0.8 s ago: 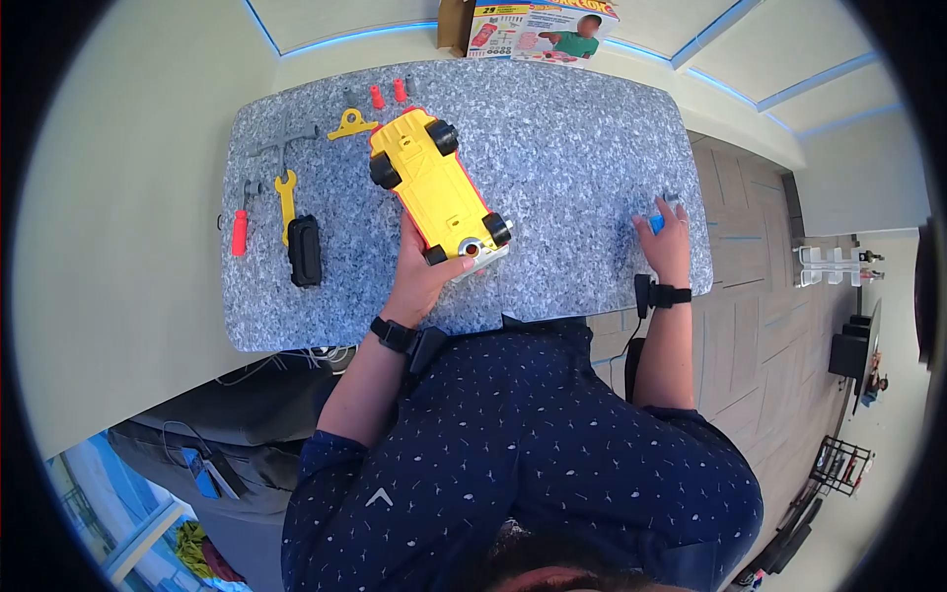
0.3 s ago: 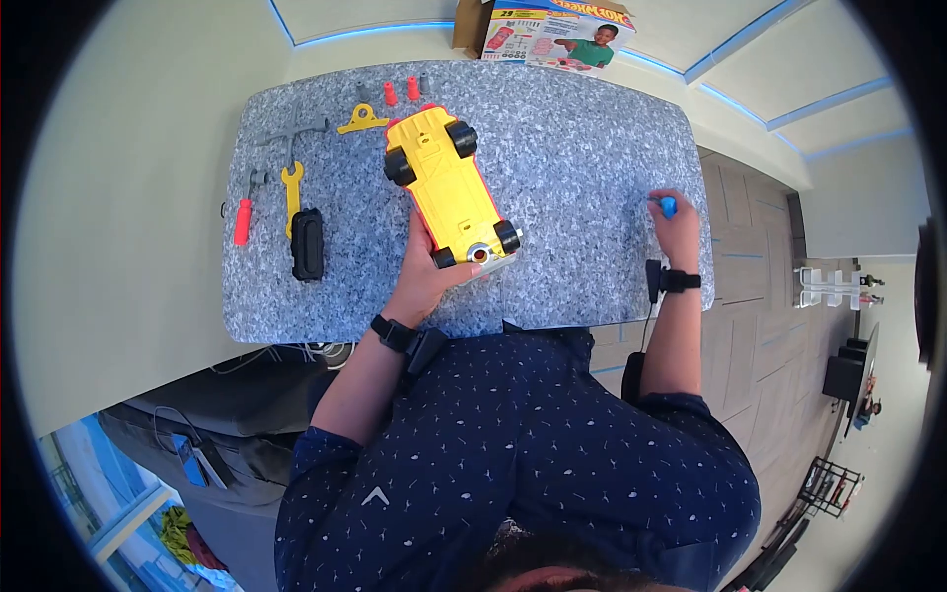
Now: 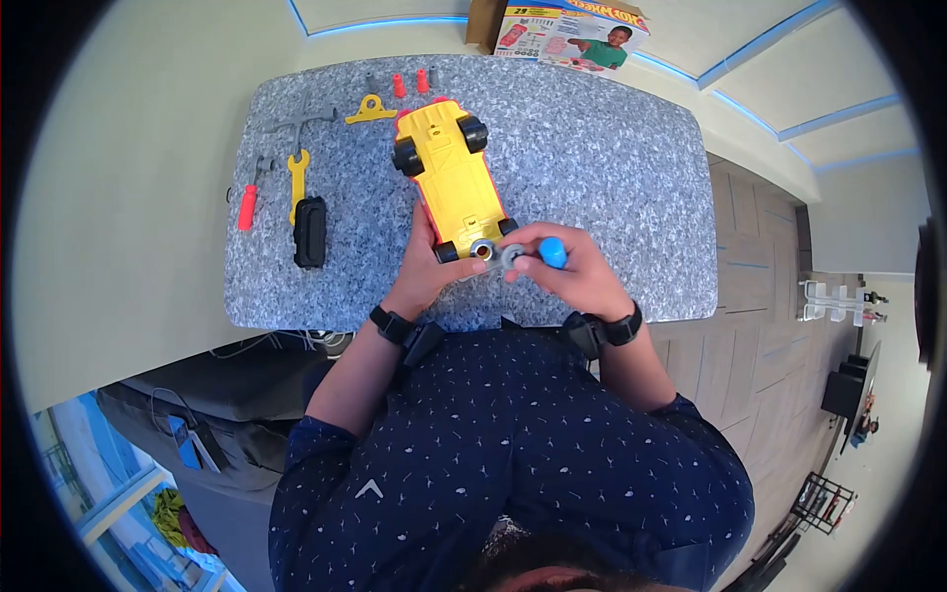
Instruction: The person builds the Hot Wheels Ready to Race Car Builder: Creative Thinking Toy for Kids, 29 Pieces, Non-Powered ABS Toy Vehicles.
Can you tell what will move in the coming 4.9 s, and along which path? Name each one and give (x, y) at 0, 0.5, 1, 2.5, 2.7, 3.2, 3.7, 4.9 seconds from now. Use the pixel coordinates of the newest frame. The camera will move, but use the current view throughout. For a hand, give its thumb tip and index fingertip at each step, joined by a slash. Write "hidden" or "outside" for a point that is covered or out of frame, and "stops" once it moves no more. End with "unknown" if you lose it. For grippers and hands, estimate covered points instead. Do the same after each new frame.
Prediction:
red and yellow toy car: (454, 182) (453, 181) (449, 183) (424, 174) (424, 173) (424, 172) (429, 154) (493, 163)
blue-handled toy screwdriver: (549, 252) (524, 250) (550, 253) (518, 264) (519, 260) (516, 267) (545, 252) (601, 177)
gray plastic screw: (511, 258) (485, 253) (483, 250) (474, 242) (475, 242) (474, 240) hidden hidden
left hand: (485, 266)/(448, 189) (488, 272)/(453, 190) (488, 268)/(439, 187) (442, 225)/(398, 178) unknown
right hand: (517, 263)/(504, 244) (494, 255)/(504, 235) (543, 260)/(553, 234) (522, 272)/(538, 231) (520, 269)/(535, 232) (510, 280)/(525, 257) (542, 261)/(550, 242) (592, 182)/(601, 174)

